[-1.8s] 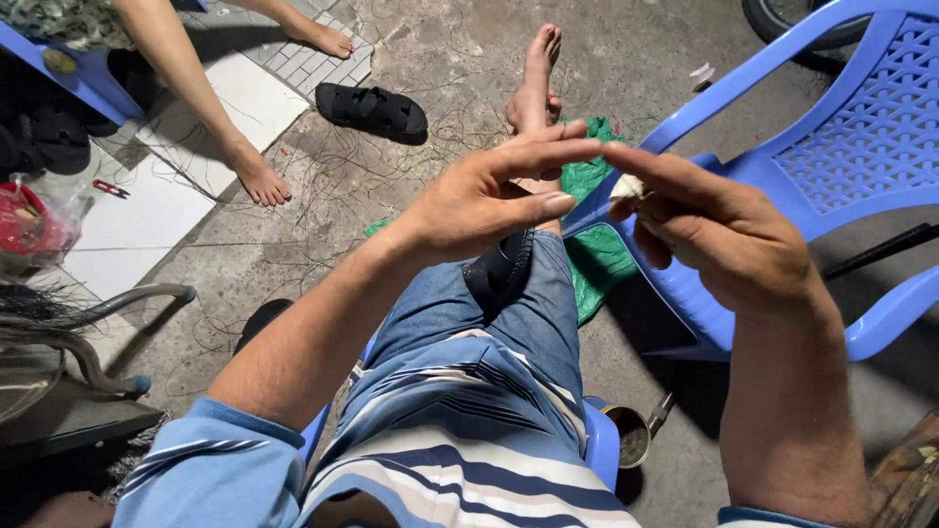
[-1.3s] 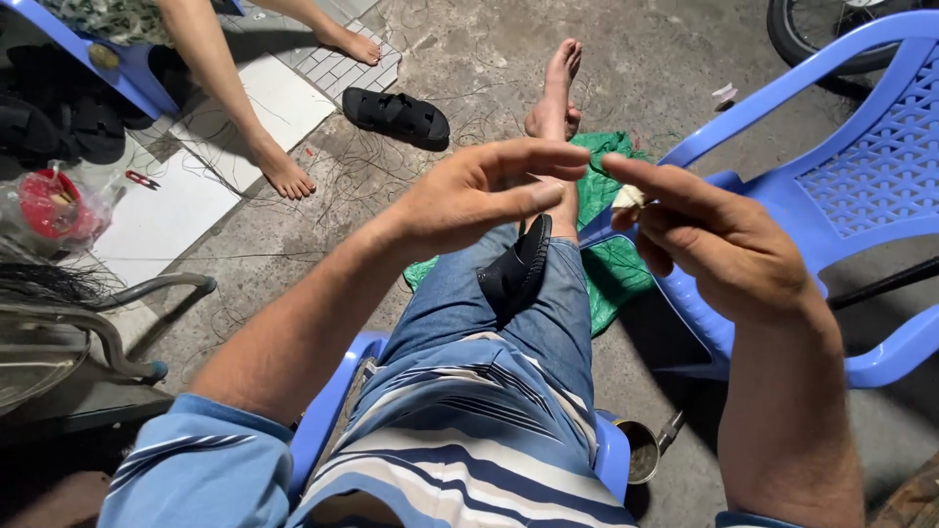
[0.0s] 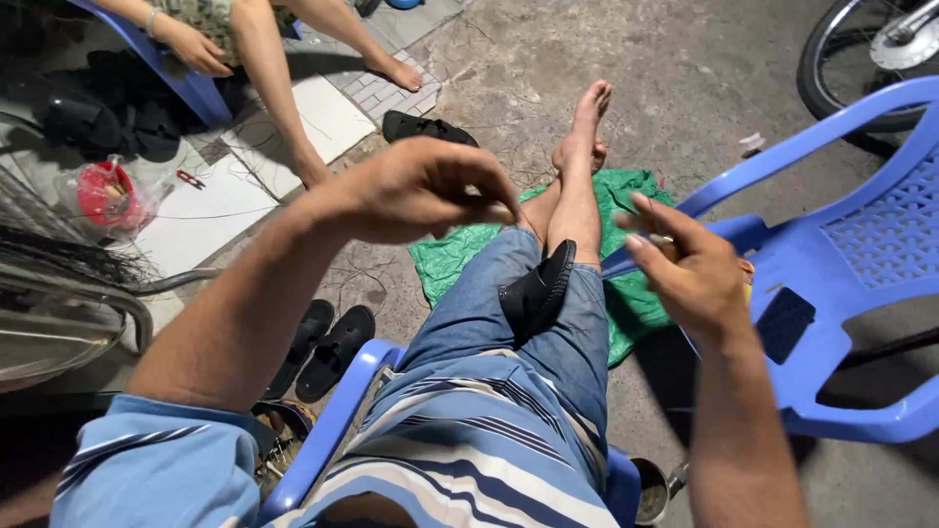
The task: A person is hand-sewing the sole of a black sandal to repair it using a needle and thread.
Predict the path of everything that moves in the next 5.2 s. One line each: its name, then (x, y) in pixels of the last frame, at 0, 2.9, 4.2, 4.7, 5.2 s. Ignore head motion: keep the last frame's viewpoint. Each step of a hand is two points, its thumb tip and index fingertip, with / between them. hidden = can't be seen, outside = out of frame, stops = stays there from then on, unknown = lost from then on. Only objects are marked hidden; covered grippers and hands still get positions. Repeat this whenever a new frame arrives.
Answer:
brass-handled sewing awl: (657, 242) hidden hidden hidden (765, 290)
black sewing thread: (540, 239) (381, 172) hidden hidden hidden
left hand: (507, 210)/(521, 206) (358, 142)/(365, 161) (572, 262)/(586, 216) (621, 249)/(634, 253) (315, 243)/(310, 234)
right hand: (626, 251)/(632, 200) (798, 307)/(803, 308) unknown

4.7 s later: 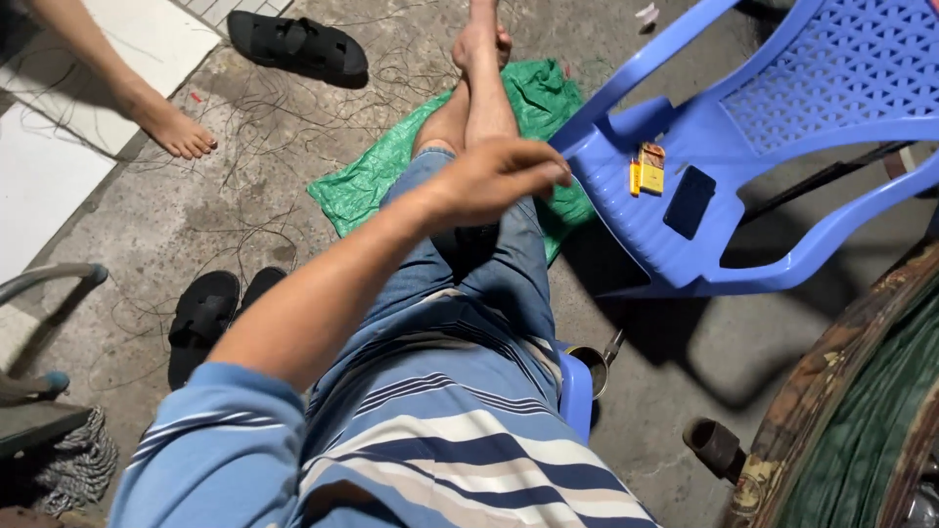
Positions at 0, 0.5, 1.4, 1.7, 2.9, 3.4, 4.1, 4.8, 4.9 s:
black sandal with stitched sole: (468, 246) (468, 246) (511, 220) (498, 241) (489, 227) (489, 228) (487, 220) (494, 217) (496, 220)
brass-handled sewing awl: hidden (689, 182) (549, 193) (533, 215) (536, 224) (532, 230) (534, 220) (538, 226) (540, 229)
left hand: (561, 171)/(574, 173) (181, 213)/(169, 202) (519, 244)/(527, 183) (504, 262)/(512, 205) (495, 231)/(497, 225) (496, 230)/(499, 224) (496, 223)/(497, 216) (509, 229)/(512, 222) (514, 233)/(517, 226)

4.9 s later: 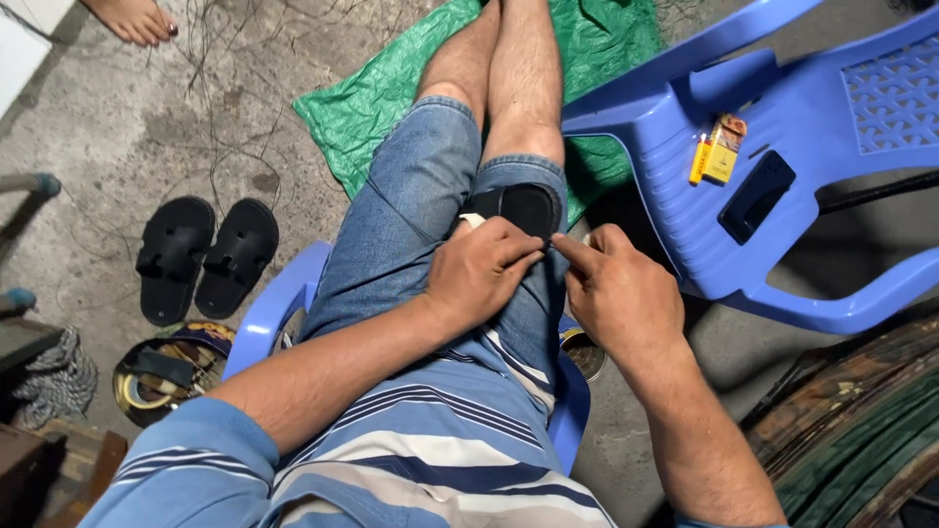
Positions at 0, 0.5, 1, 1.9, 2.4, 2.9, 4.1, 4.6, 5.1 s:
black sandal with stitched sole: (515, 219) (510, 209) (514, 202) (528, 227) (509, 240) (510, 246) (504, 245) (502, 245) (512, 245)
brass-handled sewing awl: (569, 254) (572, 244) (567, 239) (563, 255) (597, 263) (588, 268) (582, 280) (574, 255) (578, 266)
black sewing thread: (399, 214) (399, 214) (406, 195) (411, 204) (543, 248) (544, 253) (507, 244) (508, 245) (537, 257)
left hand: (535, 254)/(541, 244) (535, 247)/(540, 242) (533, 244)/(537, 241) (523, 251)/(552, 230) (498, 236)/(518, 208) (495, 263)/(518, 213) (475, 258)/(483, 246) (473, 267)/(474, 258) (510, 286)/(512, 234)
right hand: (575, 269)/(555, 241) (580, 252)/(560, 233) (563, 238)/(551, 230) (564, 273)/(550, 248) (559, 263)/(561, 238) (556, 269)/(550, 264) (549, 278)/(560, 243) (543, 240)/(549, 236) (546, 256)/(540, 249)

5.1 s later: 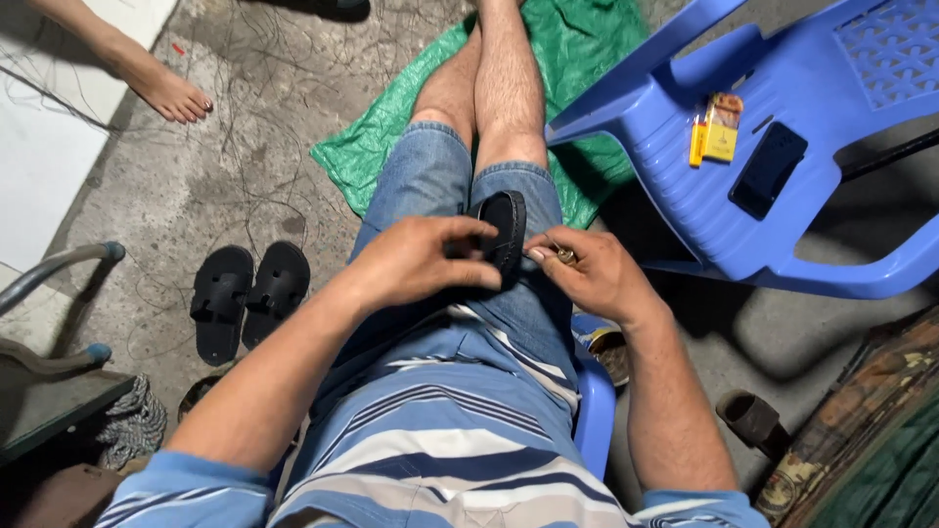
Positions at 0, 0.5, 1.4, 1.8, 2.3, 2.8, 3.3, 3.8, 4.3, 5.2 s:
black sandal with stitched sole: (496, 242) (503, 222) (496, 235) (500, 230) (505, 212) (500, 229) (512, 230) (500, 241) (499, 244) (492, 227)
brass-handled sewing awl: (563, 255) (578, 251) (554, 252) (556, 248) (562, 241) (548, 239) (547, 242) (588, 274) (581, 257) (518, 249)
black sewing thread: (521, 251) (534, 251) (389, 225) (389, 225) (389, 225) (495, 236) (394, 210) (542, 247) (531, 251) (484, 247)
left hand: (497, 280)/(497, 233) (516, 266)/(524, 233) (504, 248)/(504, 230) (512, 245)/(514, 235) (524, 240)/(528, 233) (487, 254)/(482, 253) (511, 246)/(537, 211) (494, 236)/(521, 210) (502, 261)/(518, 211) (480, 244)/(485, 198)
right hand: (531, 249)/(526, 244) (549, 257)/(546, 254) (553, 257)/(529, 237) (561, 255)/(533, 234) (562, 248)/(541, 227) (555, 255)/(537, 235) (553, 267)/(532, 236) (556, 288)/(554, 230) (540, 252)/(538, 248) (499, 249)/(495, 236)

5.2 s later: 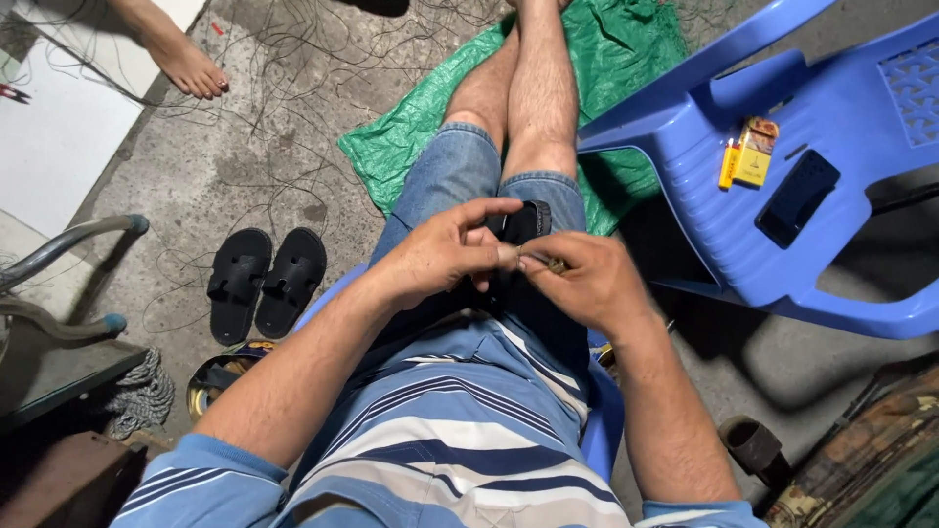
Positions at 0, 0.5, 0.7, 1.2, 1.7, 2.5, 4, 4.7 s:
brass-handled sewing awl: (546, 261) (595, 266) (614, 267) (600, 263) (615, 251) (574, 254) stops
black sewing thread: (515, 257) (527, 247) (530, 253) (556, 260) (566, 259) hidden (437, 196) (438, 198)
left hand: (510, 253)/(517, 208) (502, 252)/(508, 247) (493, 264)/(493, 263) (524, 279)/(534, 238) (537, 253)/(541, 229) (532, 260)/(533, 233) (544, 240)/(556, 222) (516, 257)/(521, 221)

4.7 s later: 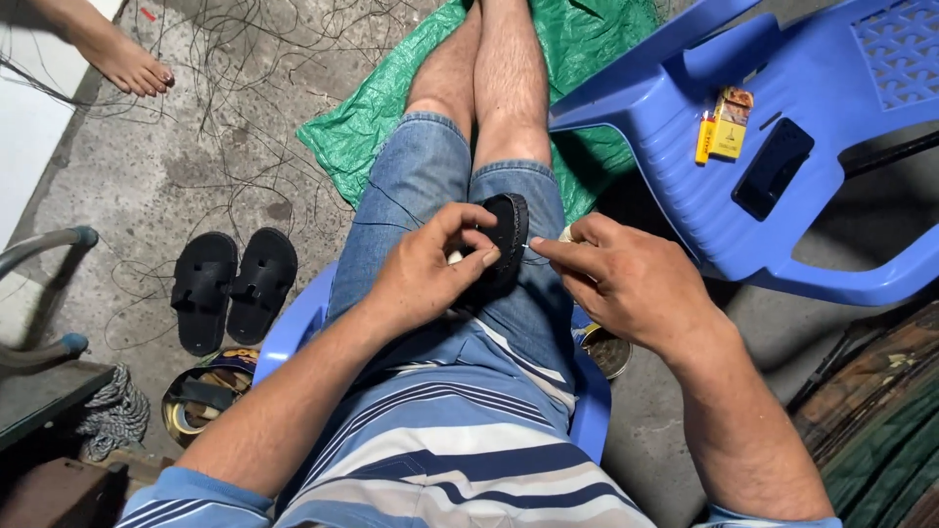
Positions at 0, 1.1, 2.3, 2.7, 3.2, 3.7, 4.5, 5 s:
black sandal with stitched sole: (496, 248) (497, 232) (509, 244) (496, 245) (487, 230) (476, 248) (495, 248) (500, 244)
brass-handled sewing awl: (553, 257) (545, 248) (648, 253) (580, 246) (510, 254) (538, 251) (581, 247) (564, 233)
black sewing thread: (401, 205) (406, 212) (575, 238) (530, 238) (479, 245) (485, 234) (529, 245) (532, 231)
left hand: (490, 259)/(494, 221) (502, 253)/(497, 236) (521, 235)/(543, 212) (492, 258)/(505, 194) (478, 246)/(488, 198) (431, 234)/(441, 208) (503, 273)/(505, 236) (510, 269)/(506, 198)
right hand: (558, 267)/(538, 252) (557, 266)/(533, 242) (624, 278)/(603, 233) (548, 246)/(544, 238) (501, 255)/(493, 240) unknown

